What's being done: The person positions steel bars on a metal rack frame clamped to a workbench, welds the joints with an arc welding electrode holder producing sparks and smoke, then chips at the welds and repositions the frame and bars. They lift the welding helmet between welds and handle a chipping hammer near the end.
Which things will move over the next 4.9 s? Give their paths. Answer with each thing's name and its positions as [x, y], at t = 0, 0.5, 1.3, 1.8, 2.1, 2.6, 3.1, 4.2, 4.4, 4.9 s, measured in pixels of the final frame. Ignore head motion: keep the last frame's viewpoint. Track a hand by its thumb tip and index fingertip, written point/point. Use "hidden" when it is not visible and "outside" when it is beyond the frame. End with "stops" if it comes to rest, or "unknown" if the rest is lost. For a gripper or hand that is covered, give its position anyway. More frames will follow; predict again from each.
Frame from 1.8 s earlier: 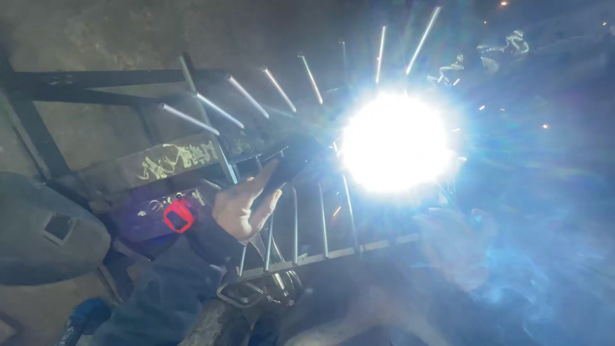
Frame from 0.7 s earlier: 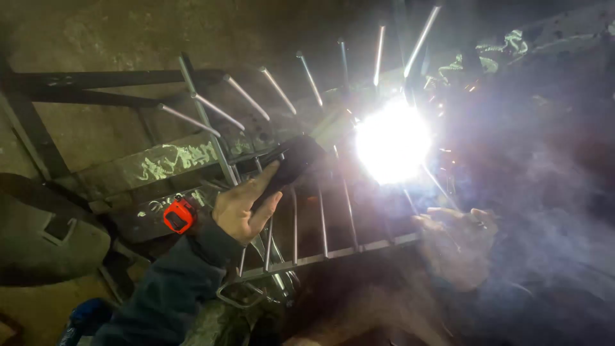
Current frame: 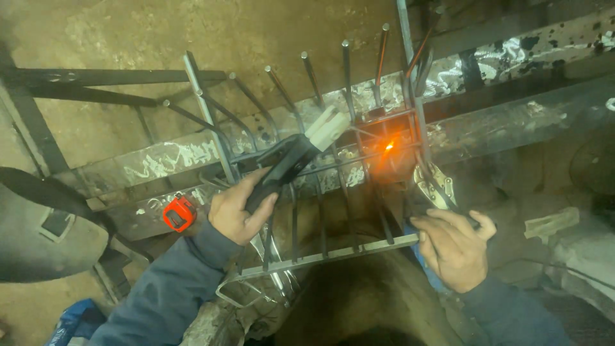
black and white electrode holder: [293, 159] [276, 163] [183, 201] [202, 224] [216, 227] [211, 257] outside outside outside [278, 259]
handheld welding mask: [46, 227] [46, 227] [46, 227] [46, 227] [46, 227] [46, 227] [46, 227] outside [124, 148] outside
left hand: [274, 199]/[265, 168] [257, 207]/[249, 177] [205, 241]/[200, 225] [212, 257]/[199, 235] [213, 261]/[204, 238] [218, 284]/[200, 262] outside outside outside [246, 289]/[233, 267]
right hand: [421, 230]/[417, 221] [424, 230]/[420, 221] [431, 161]/[434, 143] [369, 60]/[370, 45] [370, 61]/[374, 50] [431, 95]/[441, 68] [276, 272]/[259, 236] outside outside/[246, 315] [520, 248]/[511, 263]

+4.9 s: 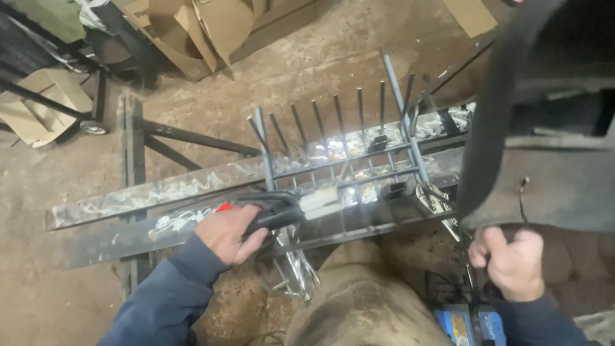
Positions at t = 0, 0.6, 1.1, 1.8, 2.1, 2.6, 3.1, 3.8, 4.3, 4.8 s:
black and white electrode holder: [288, 213] [323, 185] [327, 184] [311, 179] [306, 177] [329, 186] hidden hidden hidden hidden
handheld welding mask: [548, 125] [528, 190] [514, 219] [416, 212] [435, 214] [518, 193] [422, 199] [418, 189] stops
left hand: [262, 231]/[256, 213] [302, 199]/[297, 180] [306, 198]/[304, 178] [302, 199]/[305, 179] [301, 201]/[308, 176] [308, 199]/[308, 176] [300, 201]/[301, 183] [290, 210]/[292, 197] [282, 223]/[285, 211] [292, 202]/[296, 193]
right hand: [484, 225]/[482, 241] [444, 248]/[433, 267] [450, 280]/[422, 285] [384, 275]/[383, 272] [388, 279]/[384, 277] [437, 261]/[420, 264] [389, 268]/[386, 264] [392, 258]/[390, 244] stops

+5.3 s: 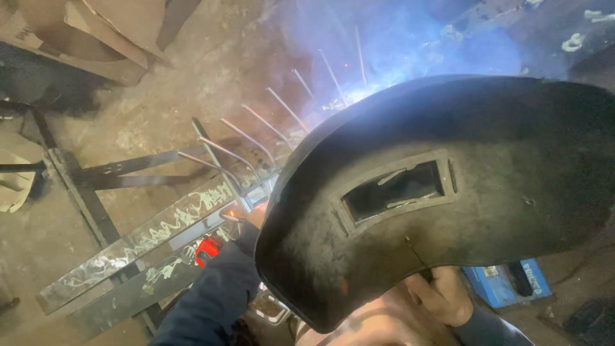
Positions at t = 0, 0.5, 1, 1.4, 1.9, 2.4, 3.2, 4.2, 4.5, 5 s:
black and white electrode holder: hidden [288, 217] outside [120, 309] [106, 307] hidden hidden hidden hidden hidden
handheld welding mask: [413, 185] [476, 142] [429, 239] [342, 193] [145, 321] [120, 314] stops
long steel spacer piece: [369, 185] [369, 185] [369, 185] [369, 185] [369, 185] [369, 185] [369, 185] [371, 196] [362, 193] [359, 302]
left hand: [282, 212]/[284, 203] [282, 240]/[267, 215] outside [143, 316]/[132, 321] [112, 330]/[119, 319] [116, 341]/[112, 333] outside outside outside outside/[328, 306]
right hand: [408, 274]/[404, 267] [437, 289]/[428, 284] [421, 239]/[418, 254] [383, 288]/[387, 285] outside outside [364, 339]/[354, 318] [378, 212]/[366, 189] [374, 205]/[370, 191] [374, 316]/[355, 288]

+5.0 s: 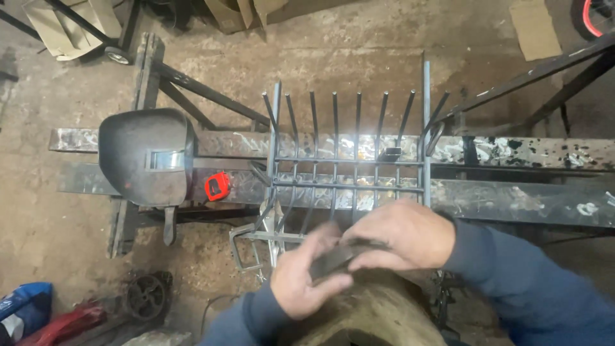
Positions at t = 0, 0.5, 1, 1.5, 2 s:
long steel spacer piece: [341, 258] [300, 282] [347, 263] [392, 270] [510, 199]
short steel spacer piece: [389, 156] [389, 148] [369, 262] [419, 278] [525, 202]
left hand: [345, 284]/[329, 230] [306, 287]/[308, 260] [361, 286]/[363, 240] [410, 296]/[407, 243] [348, 323]/[355, 298]
right hand: [363, 254]/[357, 232] [393, 146]/[399, 138] [372, 276]/[364, 256] [416, 289]/[402, 255] [519, 197]/[517, 197]

